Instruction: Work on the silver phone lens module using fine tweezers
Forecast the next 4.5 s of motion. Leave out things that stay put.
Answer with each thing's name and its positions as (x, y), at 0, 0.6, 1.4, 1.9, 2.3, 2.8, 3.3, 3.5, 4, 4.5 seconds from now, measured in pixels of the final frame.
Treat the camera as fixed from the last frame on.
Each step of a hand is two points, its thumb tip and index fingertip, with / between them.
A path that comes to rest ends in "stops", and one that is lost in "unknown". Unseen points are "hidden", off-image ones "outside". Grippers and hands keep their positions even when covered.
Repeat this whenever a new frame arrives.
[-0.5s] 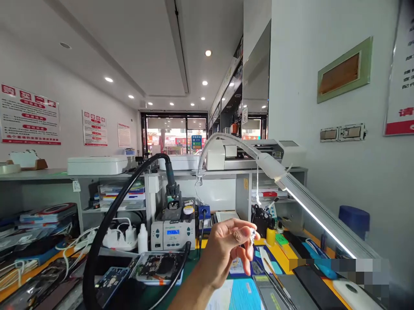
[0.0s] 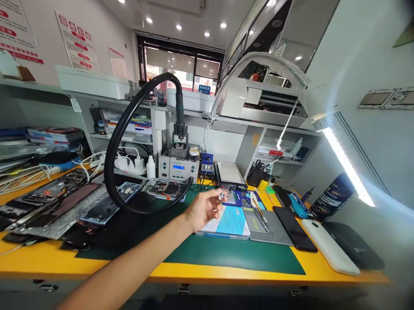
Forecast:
silver phone lens module: (223, 196) (212, 191) (212, 191) (218, 195) stops
fine metal tweezers: hidden (257, 184) (247, 194) (244, 194) stops
left hand: (222, 189)/(227, 191) (211, 184)/(216, 186) (211, 187)/(218, 189) (216, 192)/(222, 193) (217, 193)/(222, 194) stops

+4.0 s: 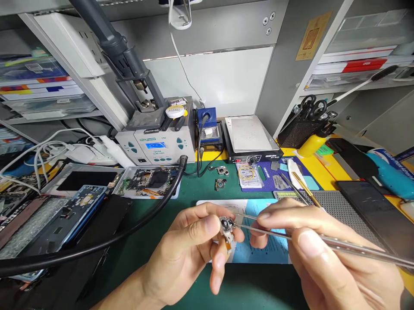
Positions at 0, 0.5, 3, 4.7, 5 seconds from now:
silver phone lens module: (227, 229) (228, 230) (236, 233) (224, 219) (212, 201)
fine metal tweezers: (323, 240) (324, 240) hidden (333, 195) (276, 189)
left hand: (218, 217)/(233, 220) (217, 220)/(233, 222) (232, 254)/(236, 216) (214, 225)/(225, 204) (206, 199)/(217, 192)

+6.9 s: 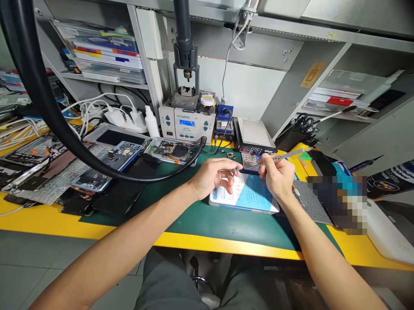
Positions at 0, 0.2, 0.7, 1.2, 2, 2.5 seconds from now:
fine metal tweezers: (273, 160) (274, 160) (272, 161) (263, 164) stops
right hand: (260, 154)/(259, 154) (260, 154)/(259, 153) (256, 156)/(256, 155) (249, 159)/(250, 155) (249, 159)/(249, 158) (249, 158)/(247, 164)

